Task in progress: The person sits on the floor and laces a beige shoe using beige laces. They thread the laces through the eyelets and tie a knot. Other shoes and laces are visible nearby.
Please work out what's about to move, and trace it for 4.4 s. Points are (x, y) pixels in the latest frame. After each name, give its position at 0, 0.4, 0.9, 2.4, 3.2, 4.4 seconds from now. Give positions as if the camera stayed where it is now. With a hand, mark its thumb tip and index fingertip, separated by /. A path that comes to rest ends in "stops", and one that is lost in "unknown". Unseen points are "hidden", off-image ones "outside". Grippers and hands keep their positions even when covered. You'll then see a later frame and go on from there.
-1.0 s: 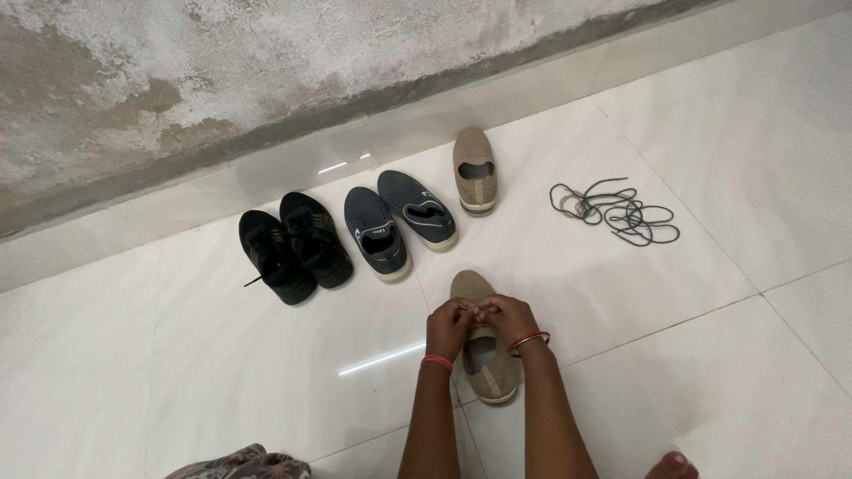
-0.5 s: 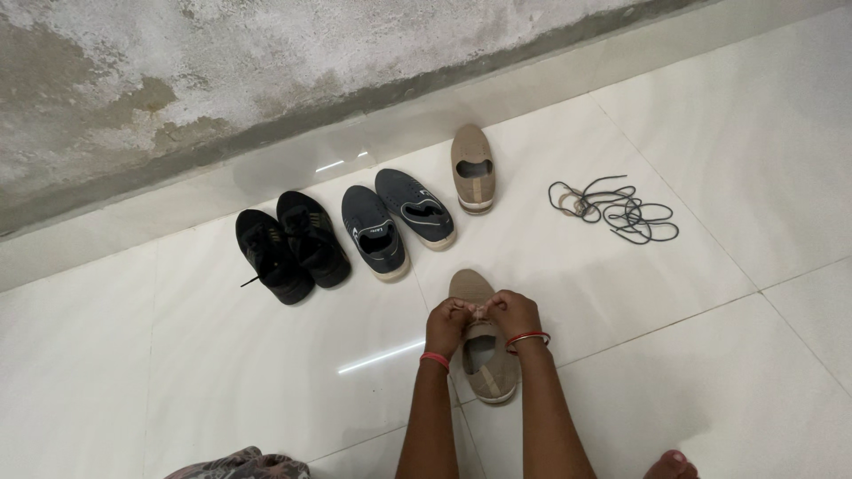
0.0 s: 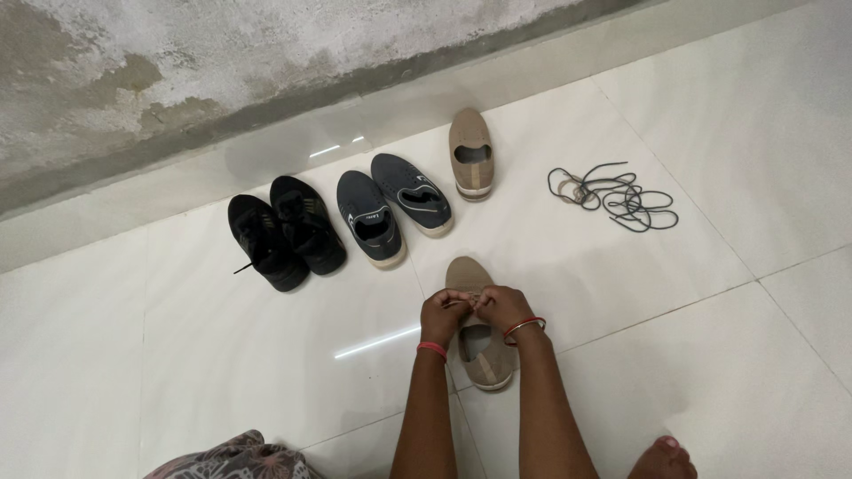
beige knit shoe: (479, 325) (478, 325) (478, 325) (483, 320) (523, 215) (515, 162)
beige shoelace: (572, 190) (572, 190) (572, 190) (572, 190) (572, 190) (608, 98)
left hand: (469, 302)/(467, 296) (472, 304)/(469, 291) (469, 304)/(464, 294) (463, 318)/(453, 307) (500, 263)/(489, 246) (498, 238)/(490, 223)
right hand: (479, 311)/(482, 309) (478, 299)/(471, 295) (476, 302)/(475, 301) (487, 337)/(492, 302) (544, 216)/(552, 211) (601, 116)/(598, 113)

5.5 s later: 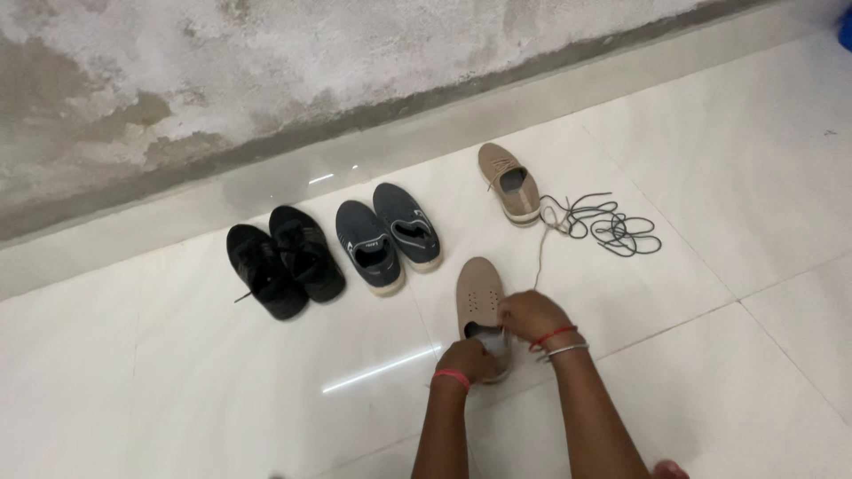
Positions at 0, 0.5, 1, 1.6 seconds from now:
beige knit shoe: (482, 317) (482, 383) stops
beige shoelace: (545, 243) (525, 326) (528, 375) (541, 332)
left hand: (492, 354)/(485, 352) (487, 330)/(501, 334) (501, 329)/(508, 336) (492, 317)/(486, 327)
right hand: (505, 317)/(506, 323) (543, 299)/(533, 294) (517, 336)/(503, 303) (535, 277)/(534, 276)

